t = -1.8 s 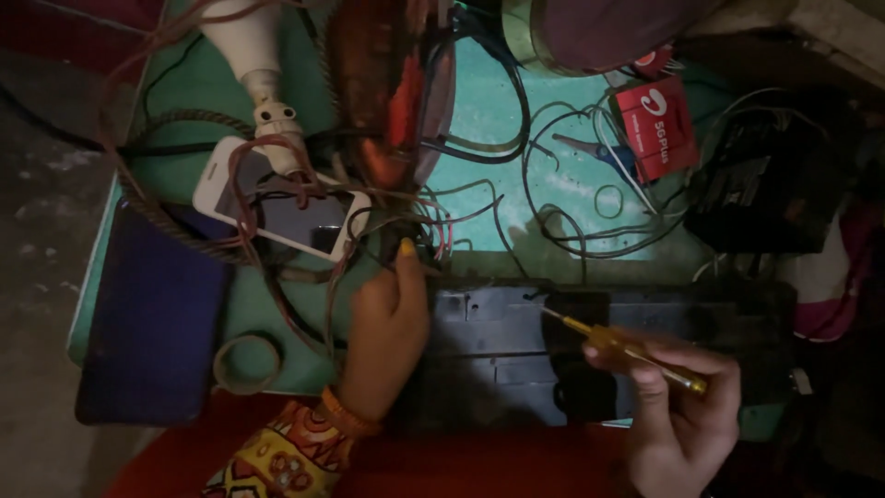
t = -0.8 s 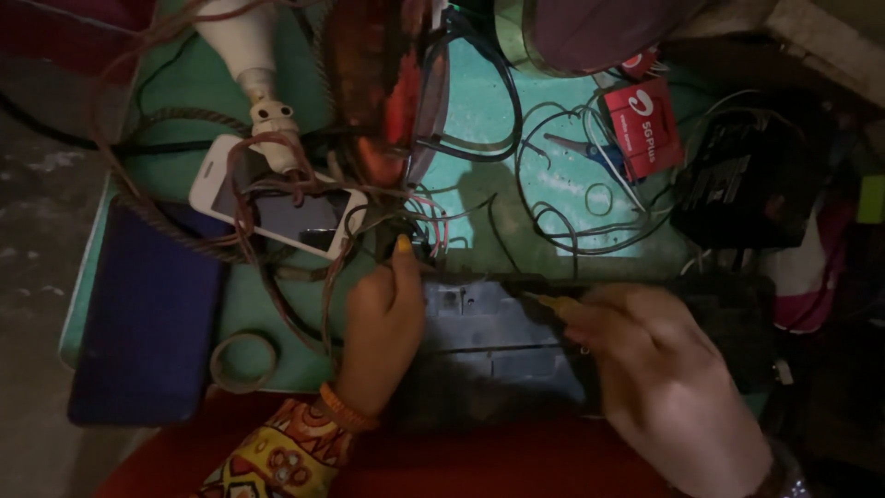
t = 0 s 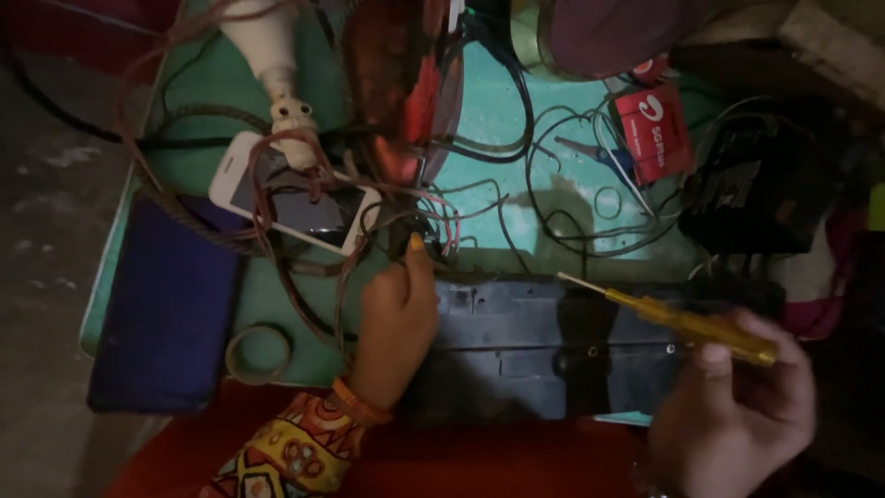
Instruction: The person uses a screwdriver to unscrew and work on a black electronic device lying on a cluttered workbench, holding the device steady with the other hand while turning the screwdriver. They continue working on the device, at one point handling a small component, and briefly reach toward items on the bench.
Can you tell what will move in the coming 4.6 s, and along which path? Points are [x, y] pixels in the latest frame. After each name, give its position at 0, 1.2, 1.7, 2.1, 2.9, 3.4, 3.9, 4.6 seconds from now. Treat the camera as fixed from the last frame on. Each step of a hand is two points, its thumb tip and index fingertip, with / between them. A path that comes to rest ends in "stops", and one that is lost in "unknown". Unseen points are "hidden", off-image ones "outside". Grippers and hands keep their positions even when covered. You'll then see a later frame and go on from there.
yellow-handled screwdriver: [669, 317] [612, 317] [598, 316] [600, 309] [618, 320] [606, 317] [595, 313] [604, 307]
left hand: [422, 250]/[423, 302] [424, 250]/[435, 296] [425, 249]/[429, 299] [424, 251]/[425, 303] [422, 247]/[430, 295] [423, 248]/[436, 296] [420, 244]/[438, 287] [421, 248]/[426, 294]
right hand: [714, 328]/[741, 316] [614, 318]/[642, 303] [601, 335]/[651, 312] [623, 326]/[653, 296] [647, 332]/[690, 321] [629, 331]/[666, 314] [617, 329]/[645, 302] [630, 327]/[679, 321]

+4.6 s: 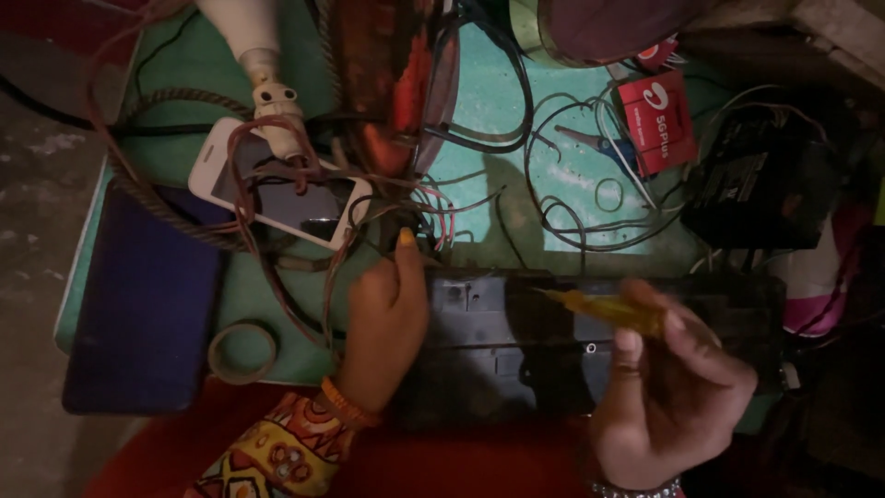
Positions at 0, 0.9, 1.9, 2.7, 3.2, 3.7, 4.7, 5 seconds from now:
left hand: [411, 246]/[417, 293] [413, 244]/[419, 298] [412, 246]/[431, 282] [411, 243]/[430, 278] [409, 245]/[413, 302] [410, 243]/[428, 283] [405, 244]/[414, 290] [409, 246]/[411, 298]
right hand: [630, 329]/[682, 324] [599, 330]/[677, 333] [660, 338]/[700, 322] [653, 334]/[688, 315] [644, 336]/[678, 306] [650, 331]/[683, 305] [617, 311]/[674, 288] [611, 313]/[663, 287]

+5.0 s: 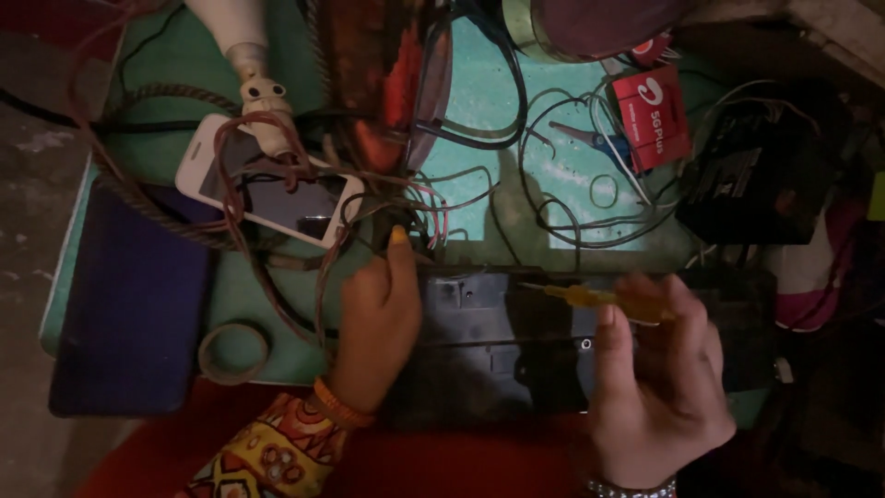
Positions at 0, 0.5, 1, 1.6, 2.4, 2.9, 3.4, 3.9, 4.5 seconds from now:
yellow-handled screwdriver: [596, 297] [590, 290] [590, 294] [616, 317] [602, 313] [571, 296] [560, 292] [564, 282] [629, 308]
left hand: [404, 242]/[407, 295] [404, 244]/[413, 296] [403, 242]/[417, 290] [403, 245]/[410, 293] [402, 242]/[418, 274] [405, 241]/[416, 288] stops
right hand: [612, 310]/[665, 284] [597, 291]/[656, 268] [583, 303]/[647, 256] [630, 313]/[690, 312] [607, 308]/[651, 307] [583, 307]/[586, 285] [604, 312]/[558, 289] [610, 309]/[561, 294] [634, 331]/[637, 292]

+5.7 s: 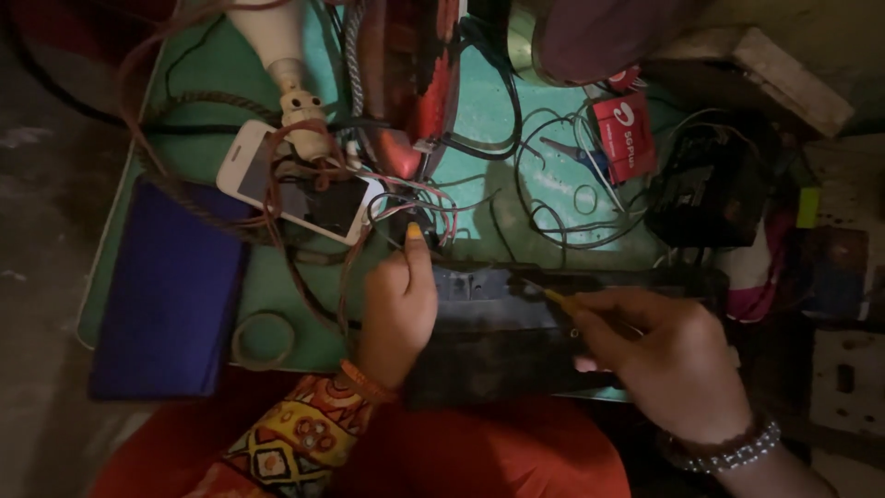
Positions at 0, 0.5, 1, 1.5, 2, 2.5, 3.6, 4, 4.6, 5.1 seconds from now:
yellow-handled screwdriver: [581, 307] [585, 305] [578, 297] [569, 284] [586, 303] [602, 321] [578, 283] [576, 282] [567, 278] [660, 276]
right hand: [580, 318]/[582, 291] [598, 313]/[593, 304] [564, 293]/[570, 282] [589, 304]/[552, 283] [578, 294]/[566, 284] [612, 334]/[608, 307] [579, 288]/[579, 282] [570, 282]/[574, 288] [597, 306]/[557, 268] [649, 289]/[654, 250]

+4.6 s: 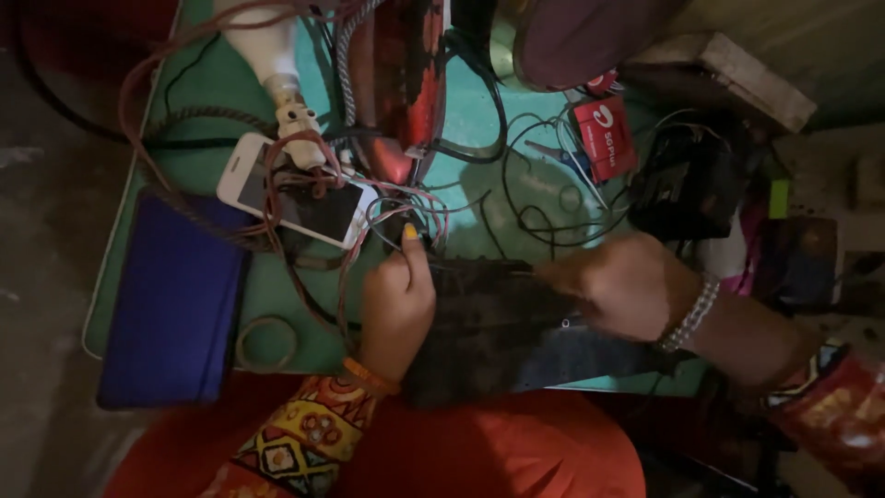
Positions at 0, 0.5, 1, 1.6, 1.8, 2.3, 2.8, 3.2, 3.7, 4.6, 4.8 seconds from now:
yellow-handled screwdriver: [548, 277] [633, 270] [571, 309] [561, 276] [549, 273] [549, 271] [549, 270] [548, 269] [578, 309] hidden hidden
right hand: [577, 302]/[537, 268] [623, 283]/[626, 246] [584, 319]/[570, 300] [555, 270]/[558, 280] [540, 265]/[549, 275] [546, 270]/[538, 278] [581, 303]/[533, 270] [586, 299]/[582, 292] [595, 320]/[580, 297] [550, 272]/[549, 279] [539, 276]/[556, 286]

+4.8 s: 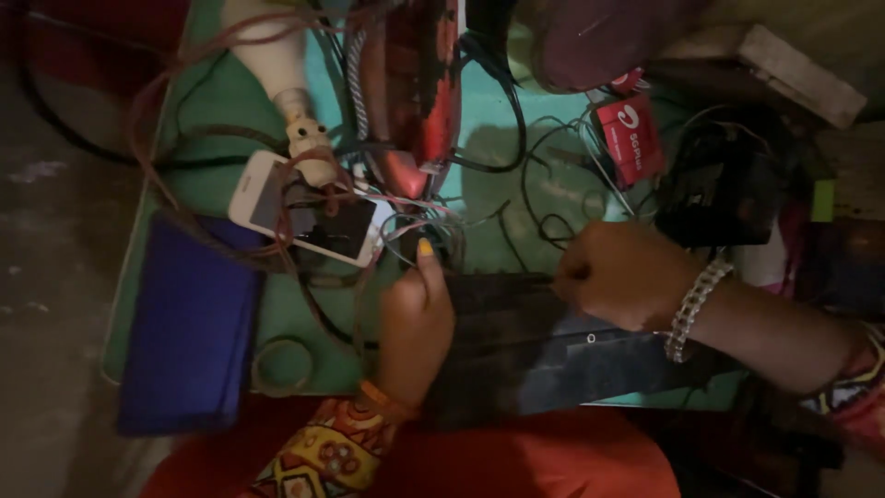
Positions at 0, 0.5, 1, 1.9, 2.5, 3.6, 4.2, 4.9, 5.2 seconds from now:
yellow-handled screwdriver: hidden hidden hidden [701, 278] [653, 318] [621, 318] [594, 300] [584, 286] [582, 290]
left hand: [430, 254]/[437, 299] [438, 261]/[443, 311] [438, 256]/[439, 308] [446, 248]/[461, 292] [450, 248]/[471, 282] [450, 249]/[472, 278] [449, 253]/[450, 301] [442, 252]/[447, 308] [442, 252]/[449, 310]
right hand: [558, 290]/[575, 299] [602, 310]/[571, 290] [615, 322]/[609, 302] [724, 304]/[727, 283] [687, 311]/[687, 317] [631, 317]/[638, 315] [603, 306]/[580, 303] [588, 301]/[562, 296] [590, 306]/[566, 294]

